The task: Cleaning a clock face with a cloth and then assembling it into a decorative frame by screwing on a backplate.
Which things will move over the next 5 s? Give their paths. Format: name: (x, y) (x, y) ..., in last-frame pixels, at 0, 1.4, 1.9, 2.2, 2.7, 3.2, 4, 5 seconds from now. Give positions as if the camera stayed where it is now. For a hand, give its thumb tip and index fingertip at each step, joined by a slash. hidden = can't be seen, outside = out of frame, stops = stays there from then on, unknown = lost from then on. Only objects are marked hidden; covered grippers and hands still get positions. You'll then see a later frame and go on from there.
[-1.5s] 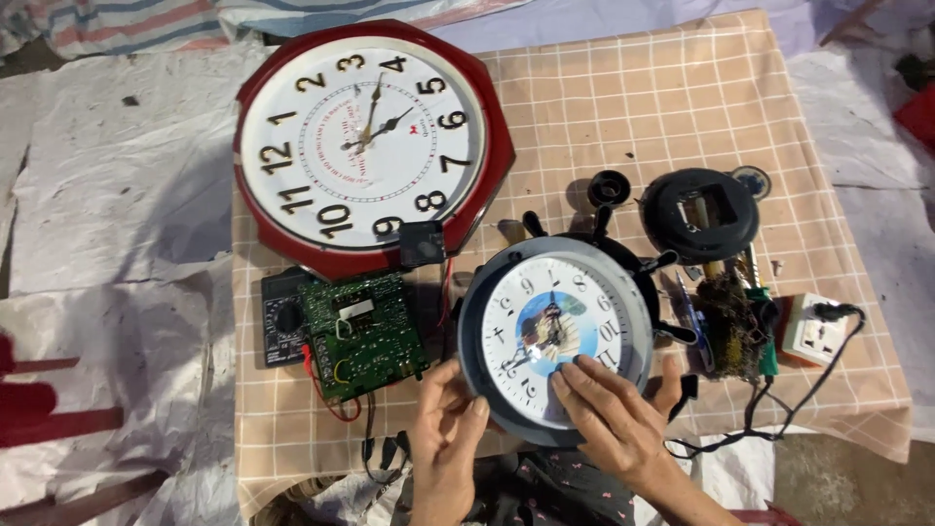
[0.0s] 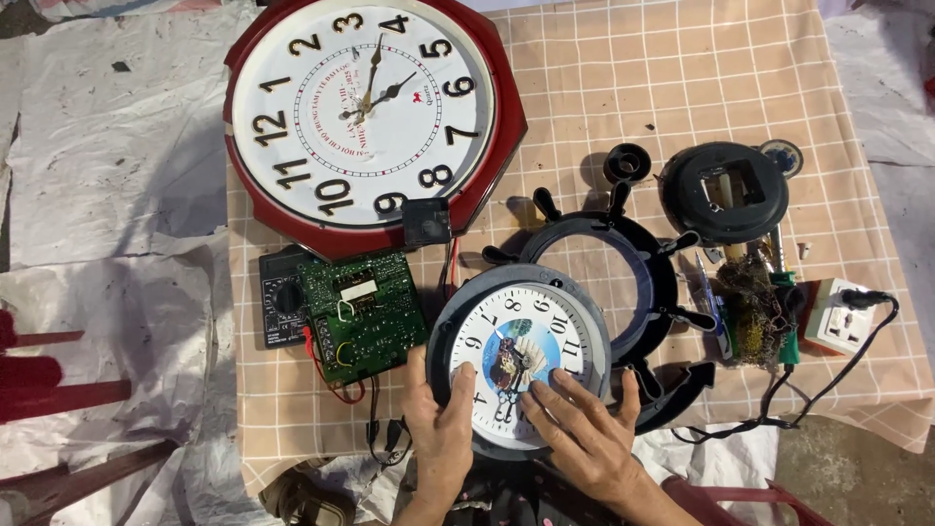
round clock dial with dark backplate: (519, 362) (546, 368) (552, 370) (577, 386) (612, 358) (527, 407) (573, 307) (591, 299)
left hand: (470, 362)/(459, 346) (499, 394)/(475, 359) (500, 404)/(484, 360) (480, 358)/(454, 294) (527, 343)/(524, 299) (464, 390)/(430, 352) (520, 293)/(504, 262) (551, 269)/(535, 233)
right hand: (546, 413)/(523, 402) (553, 419)/(561, 424) (574, 418)/(573, 415) (603, 424)/(603, 397) (646, 406)/(637, 353) (611, 403)/(587, 377) (643, 366)/(646, 317) (651, 376)/(671, 341)

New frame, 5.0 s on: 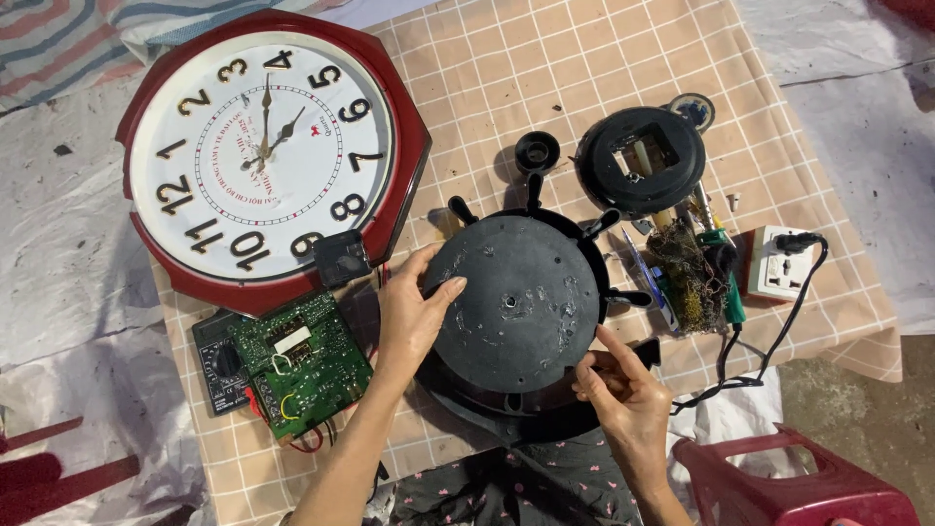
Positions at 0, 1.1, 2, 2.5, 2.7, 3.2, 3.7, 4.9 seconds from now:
round clock dial with dark backplate: (510, 302) (527, 290) stops
left hand: (463, 281)/(443, 246) (485, 266)/(458, 226) (483, 266)/(459, 230) (483, 265)/(461, 228) (484, 265)/(462, 228) (485, 262)/(466, 225) (488, 262)/(470, 225) (471, 260)/(454, 229)
right hand: (581, 369)/(599, 328) (591, 355)/(611, 318) (590, 356)/(604, 320) (592, 356)/(604, 321) (591, 357)/(605, 321) (603, 358)/(606, 325) (601, 359)/(607, 325) (598, 373)/(606, 326)

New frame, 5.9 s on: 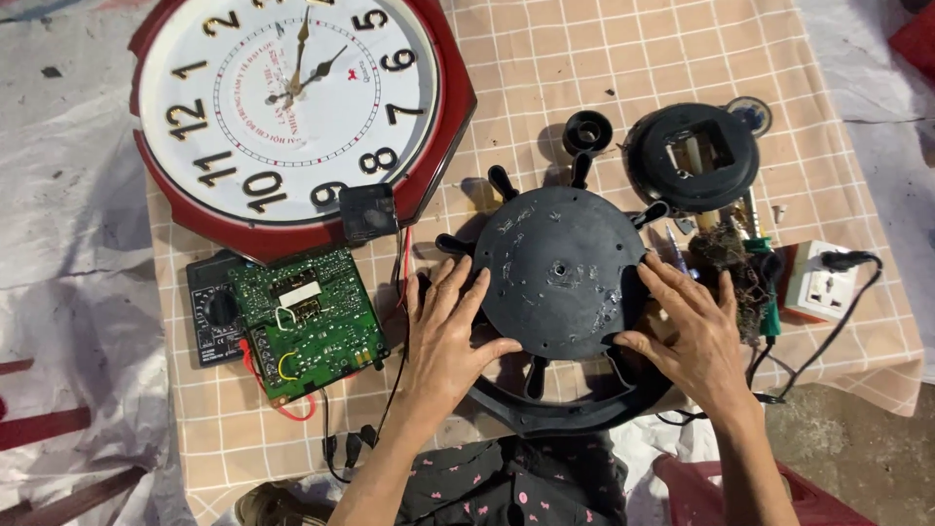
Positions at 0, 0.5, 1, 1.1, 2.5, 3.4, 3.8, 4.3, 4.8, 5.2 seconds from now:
round clock dial with dark backplate: (561, 272) (559, 268) (560, 273) (561, 274) (543, 275) stops
black ship-wheel and anchor frame: (558, 283) (557, 283) (557, 283) (558, 284) (530, 287) stops
left hand: (524, 346)/(488, 273) (518, 348)/(487, 269) (522, 350)/(487, 274) (520, 350)/(485, 273) (448, 291)/(442, 268) (462, 292)/(454, 269) stops
right hand: (613, 338)/(640, 265) (611, 331)/(630, 262) (617, 340)/(639, 263) (625, 337)/(648, 257) (650, 333)/(641, 316) (660, 338)/(636, 307) (659, 341)/(643, 303) (654, 347)/(635, 308) (649, 341)/(632, 309) (628, 337)/(628, 304)

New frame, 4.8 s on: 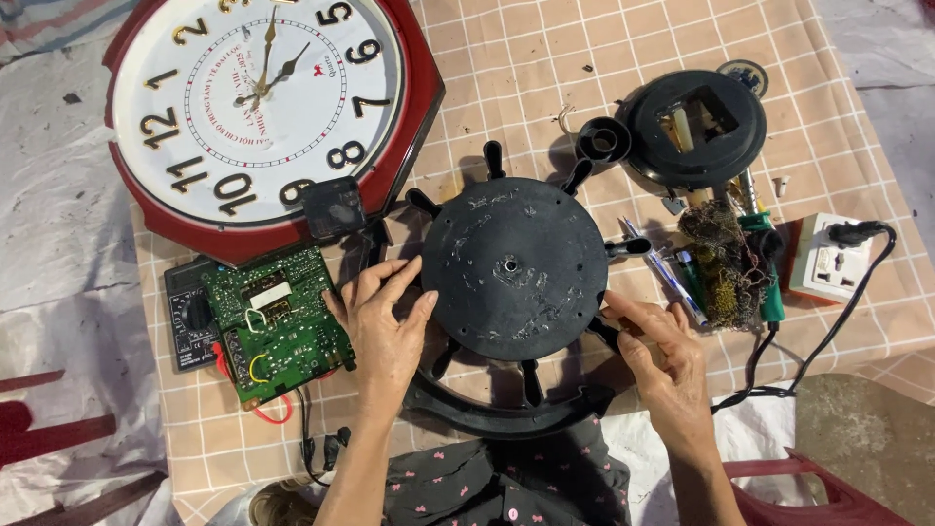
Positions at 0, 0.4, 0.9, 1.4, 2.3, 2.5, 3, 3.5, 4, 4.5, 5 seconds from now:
dirty frayed brown rag: (723, 263) (723, 263) (723, 263) (723, 263) (723, 263) (723, 263) (727, 259) (777, 118) (741, 118) stops
left hand: (434, 291)/(421, 266) (433, 294)/(420, 263) (431, 295)/(415, 263) (433, 294)/(418, 265) (545, 320)/(548, 263) (546, 320)/(550, 261) (543, 321)/(545, 265) stops
right hand: (623, 332)/(606, 298) (602, 328)/(604, 293) (563, 337)/(601, 270) (563, 335)/(603, 269) (568, 335)/(609, 267) (574, 333)/(611, 270) (734, 274)/(752, 247) (819, 139)/(808, 119) (716, 191)/(694, 190) (665, 246)/(667, 240) (677, 325)/(673, 312)

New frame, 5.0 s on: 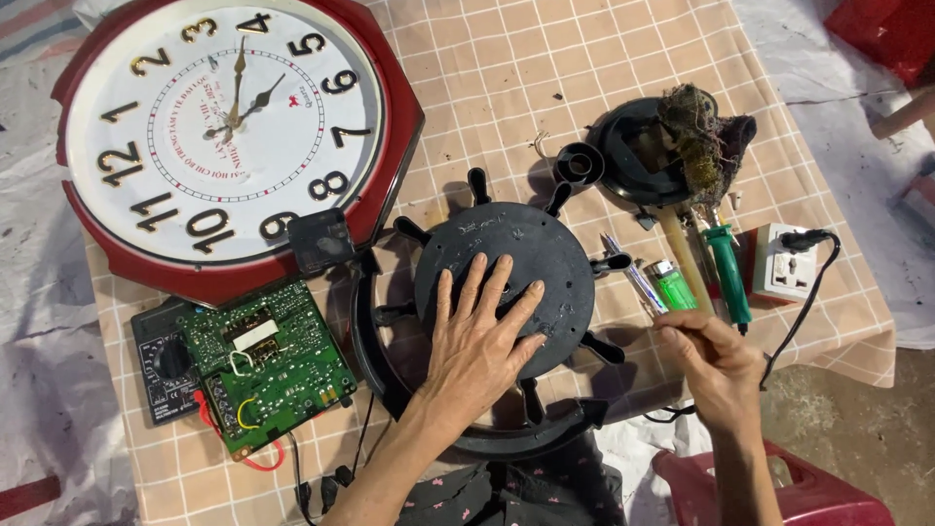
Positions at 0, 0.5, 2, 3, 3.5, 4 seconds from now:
small silver screw: hidden (660, 362) (576, 328) (561, 327) (562, 326) (572, 330)
left hand: (539, 337)/(540, 285) (540, 338)/(545, 284) (539, 380)/(535, 307) (536, 380)/(532, 308) (538, 379)/(533, 308) (542, 376)/(538, 309)
right hand: (666, 334)/(661, 323) (669, 368)/(662, 351) (581, 330)/(581, 328) (577, 331)/(564, 329) (578, 337)/(566, 331) (578, 362)/(578, 332)

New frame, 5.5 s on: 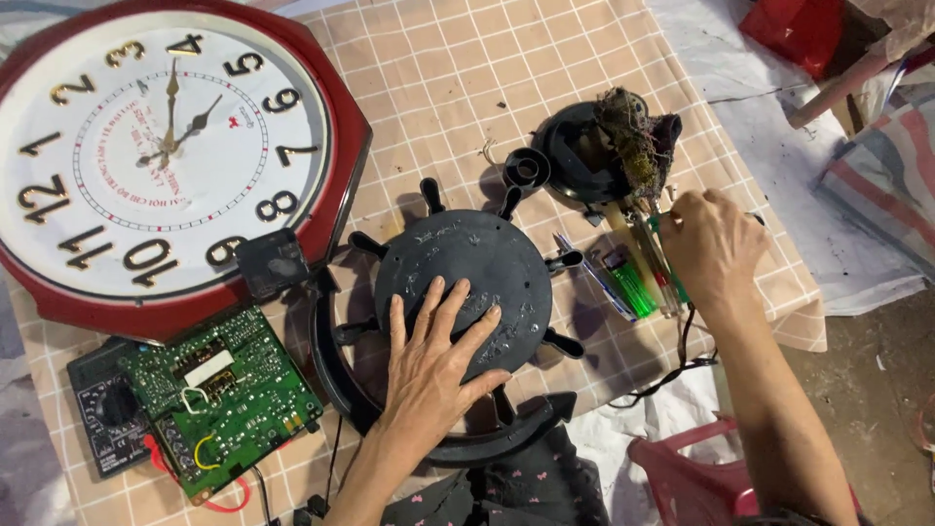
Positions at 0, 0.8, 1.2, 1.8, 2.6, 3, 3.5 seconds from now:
thin clear-handled screwdriver: (662, 266) (656, 259) (663, 277) (630, 357) (594, 336) (589, 331) (561, 323)
left hand: (506, 374)/(499, 312) (505, 375)/(497, 310) (506, 374)/(496, 310) (504, 370)/(494, 310) (500, 367)/(489, 311) (439, 365)/(489, 308) (503, 365)/(491, 317)
right hand: (681, 209)/(687, 227) (652, 274)/(672, 275) (694, 305)/(692, 296) (604, 360)/(609, 355) (577, 337)/(581, 342) (575, 327)/(577, 333) (548, 320)/(567, 321)

